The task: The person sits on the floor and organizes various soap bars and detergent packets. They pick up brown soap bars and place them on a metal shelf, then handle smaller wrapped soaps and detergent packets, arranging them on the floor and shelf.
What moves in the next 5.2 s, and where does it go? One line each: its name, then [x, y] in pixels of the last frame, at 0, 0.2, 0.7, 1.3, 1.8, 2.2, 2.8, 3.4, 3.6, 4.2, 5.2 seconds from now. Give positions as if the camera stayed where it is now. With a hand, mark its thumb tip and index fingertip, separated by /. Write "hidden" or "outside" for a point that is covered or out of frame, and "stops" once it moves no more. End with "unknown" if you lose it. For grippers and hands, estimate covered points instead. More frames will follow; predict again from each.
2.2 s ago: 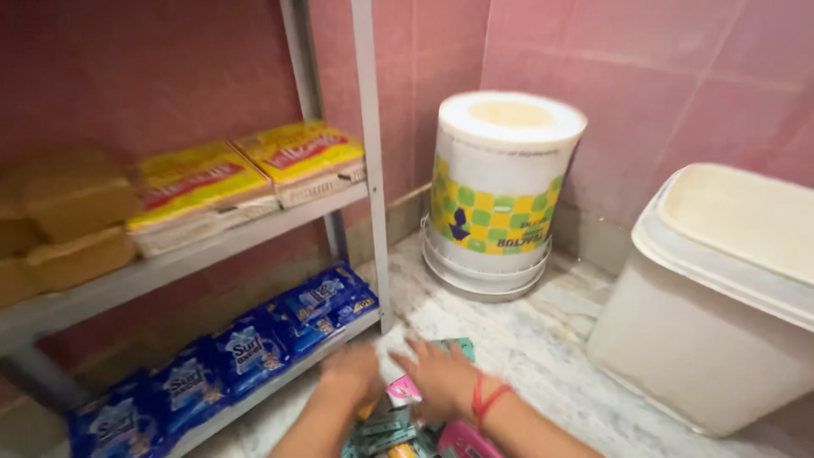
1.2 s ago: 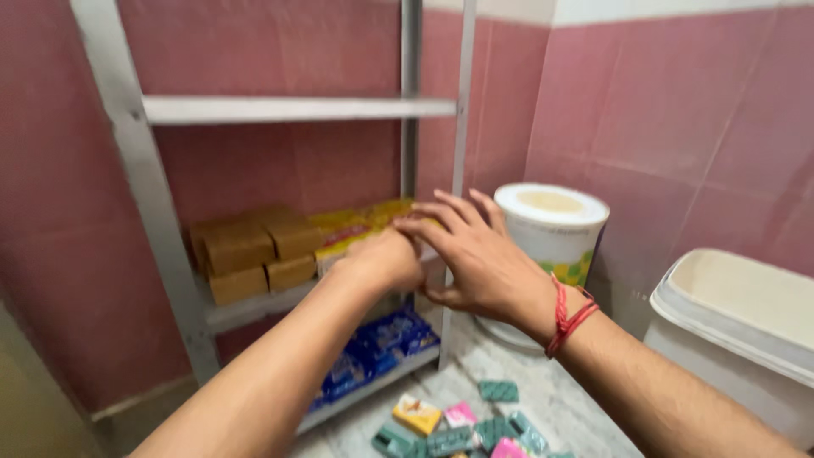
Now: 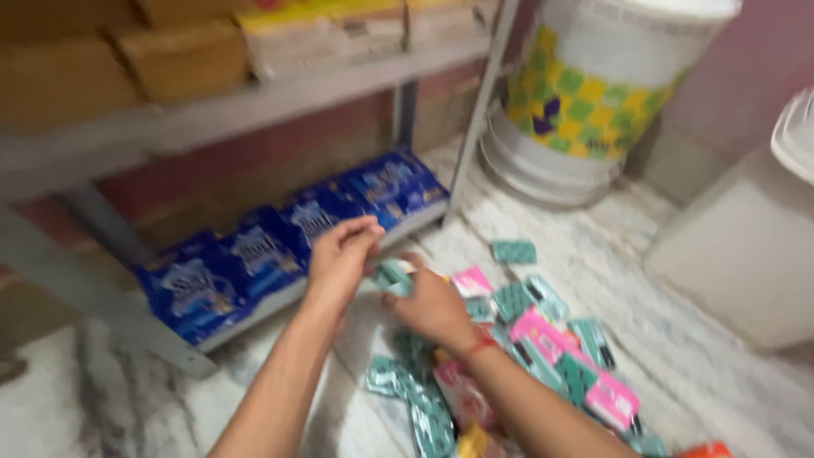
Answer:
teal wrapped soap bar: [394, 276] [458, 160] [324, 290] [441, 340] [445, 346] [448, 356] [456, 356] [424, 349] [444, 345] [452, 348] [446, 355]
left hand: [374, 225]/[376, 215] [336, 208]/[352, 205] [322, 259]/[350, 265] [426, 356]/[414, 322] [432, 355]/[430, 325] [447, 361]/[433, 343] [445, 378]/[441, 335] [432, 362]/[405, 334] [429, 353]/[418, 325] [421, 332]/[427, 324] [425, 357]/[415, 329]
right hand: [386, 300]/[398, 261] [465, 162]/[439, 153] [399, 354]/[405, 303] [461, 349]/[447, 345] [462, 352]/[453, 354] [466, 349]/[455, 359] [458, 355]/[462, 351] [452, 372]/[448, 336] [448, 372]/[458, 350] [456, 372]/[471, 334] [447, 378]/[448, 350]

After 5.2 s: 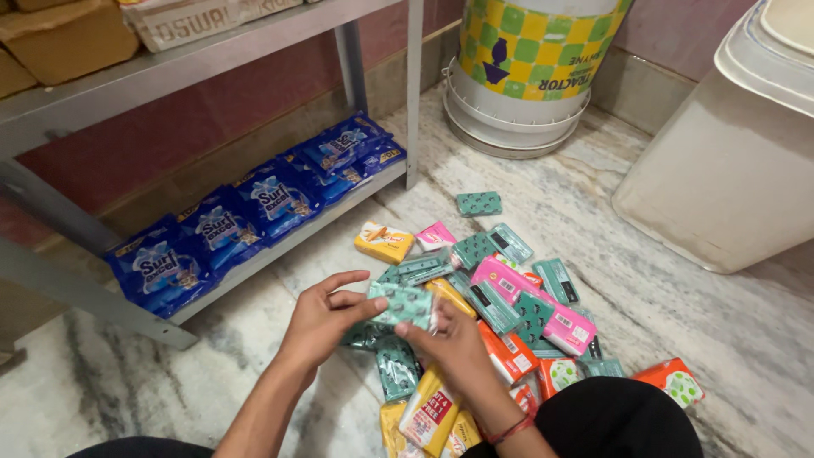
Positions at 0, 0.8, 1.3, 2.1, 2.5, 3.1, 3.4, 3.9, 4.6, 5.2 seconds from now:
teal wrapped soap bar: [402, 307] [397, 319] [404, 317] [404, 328] [399, 325] [409, 328] [399, 330] [395, 337] [402, 356] [422, 317]
left hand: [382, 311]/[375, 287] [388, 311]/[393, 306] [385, 319]/[387, 309] [389, 324]/[381, 311] [384, 310]/[378, 294] [386, 301]/[380, 301] [391, 308]/[387, 303] [393, 308]/[388, 302] [383, 318]/[379, 310] [402, 331]/[395, 319]
right hand: [403, 328]/[407, 303] [415, 317]/[393, 329] [400, 338]/[392, 310] [394, 349]/[392, 326] [392, 352]/[392, 322] [403, 344]/[411, 316] [404, 331]/[405, 315] [412, 316]/[406, 318] [409, 346]/[412, 318] [447, 297]/[451, 283]

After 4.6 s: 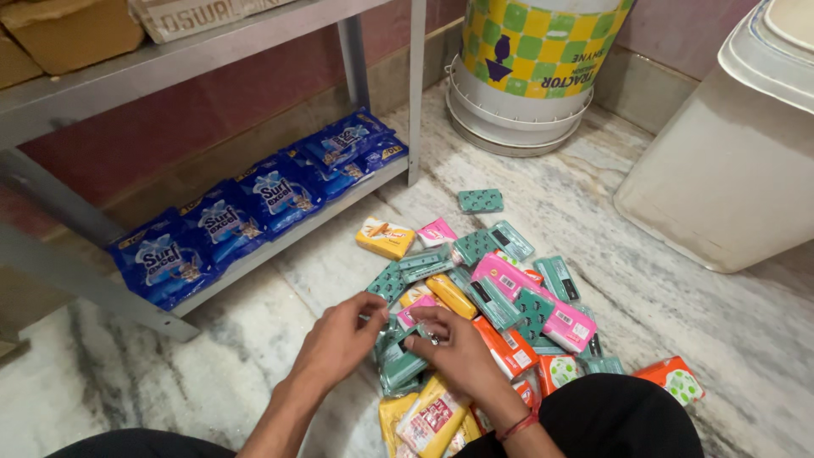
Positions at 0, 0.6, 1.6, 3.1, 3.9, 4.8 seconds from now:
teal wrapped soap bar: [402, 351] [422, 312] [420, 303] [433, 296] [413, 318] [415, 316]
left hand: [383, 313]/[379, 305] [402, 326]/[395, 314] [406, 327]/[394, 302] [398, 324]/[397, 315] [405, 333]/[403, 326] [384, 311]/[381, 306]
right hand: [410, 341]/[413, 314] [447, 293]/[451, 278] [429, 303]/[428, 296] [428, 307]/[431, 297] [422, 318]/[420, 302] [439, 314]/[435, 279]

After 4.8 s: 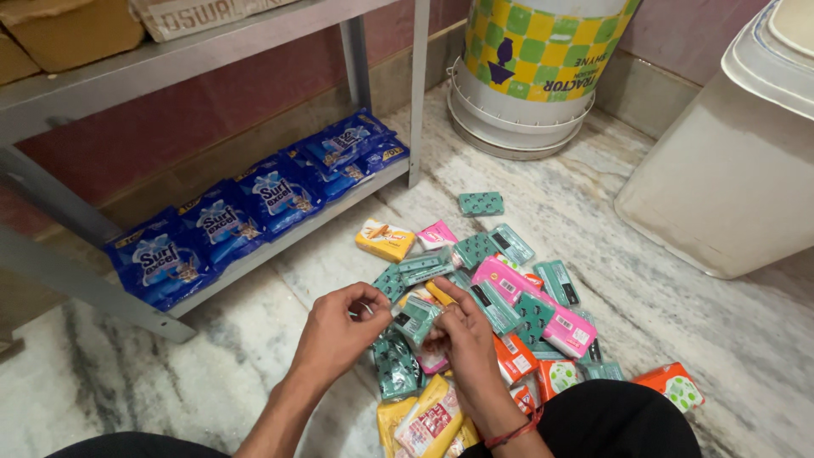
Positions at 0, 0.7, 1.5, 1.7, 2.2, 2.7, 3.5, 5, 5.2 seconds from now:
teal wrapped soap bar: [416, 321] [421, 326] [426, 318] [401, 322] [382, 318] outside hidden hidden hidden
left hand: [384, 316]/[381, 310] [341, 285]/[352, 300] [363, 278]/[370, 306] [354, 275]/[365, 302] [328, 261]/[343, 281] outside unknown
right hand: [439, 318]/[436, 283] [467, 318]/[452, 269] [470, 316]/[463, 278] [442, 316]/[430, 295] [405, 324]/[404, 318] outside unknown

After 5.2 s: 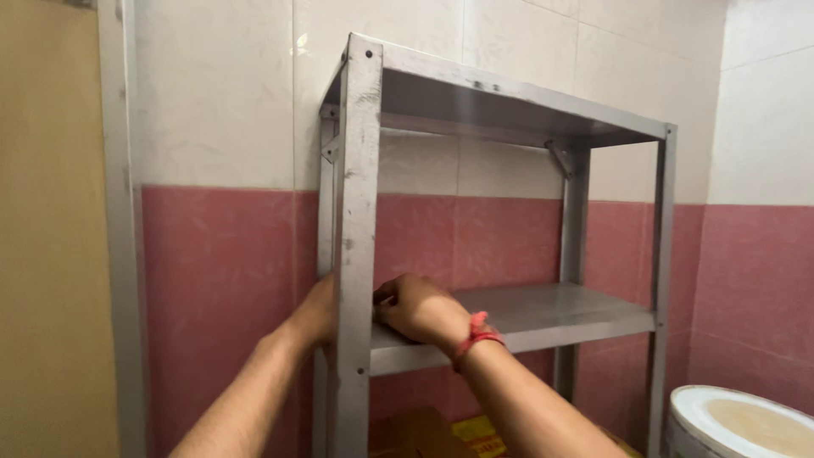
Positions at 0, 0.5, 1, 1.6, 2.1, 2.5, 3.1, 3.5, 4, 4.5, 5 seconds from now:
teal wrapped soap bar: [387, 318] [374, 318] [363, 318] [361, 311] [359, 305] [358, 301] hidden hidden hidden hidden [396, 313]
left hand: [366, 302]/[364, 281] [346, 300]/[348, 304] [357, 290]/[349, 304] [335, 291]/[328, 275] [320, 295]/[316, 297] [310, 298]/[307, 296] [318, 284]/[318, 280] [324, 294]/[321, 292] [328, 295]/[324, 291] [323, 217]/[316, 247] outside/[501, 39]
right hand: [379, 310]/[377, 298] [363, 311]/[362, 307] [367, 318]/[364, 309] [362, 310]/[364, 306] [364, 313]/[360, 304] [357, 308]/[369, 300] [357, 299]/[370, 293] [358, 303]/[372, 290] [364, 309]/[373, 297] [394, 270]/[395, 251] [607, 52]/[587, 81]

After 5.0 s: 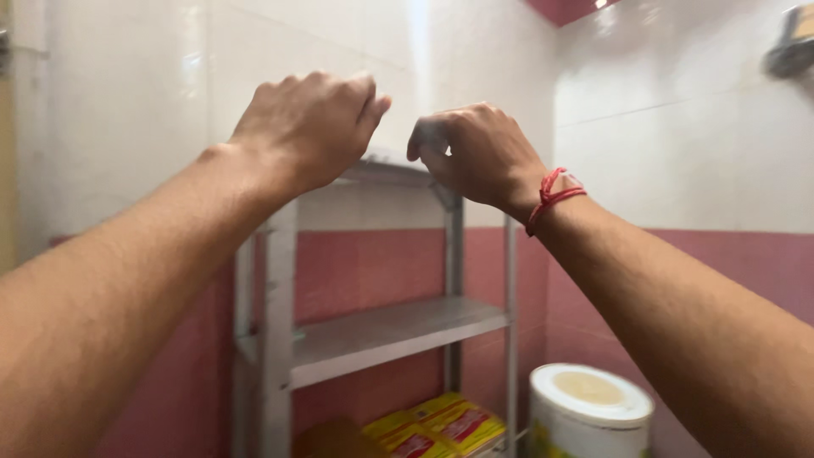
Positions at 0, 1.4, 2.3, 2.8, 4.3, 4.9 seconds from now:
teal wrapped soap bar: [296, 336] [296, 336] [296, 336] [233, 354] [229, 359] [230, 362]
left hand: [384, 109]/[355, 134] [547, 117]/[528, 114] [190, 230]/[184, 223] [202, 347]/[225, 323] [215, 339]/[215, 329] [207, 345]/[220, 344]
right hand: [433, 144]/[423, 162] [650, 131]/[624, 141] [297, 324]/[305, 298] [240, 364]/[265, 366] [247, 349]/[248, 358] [249, 353]/[269, 348]

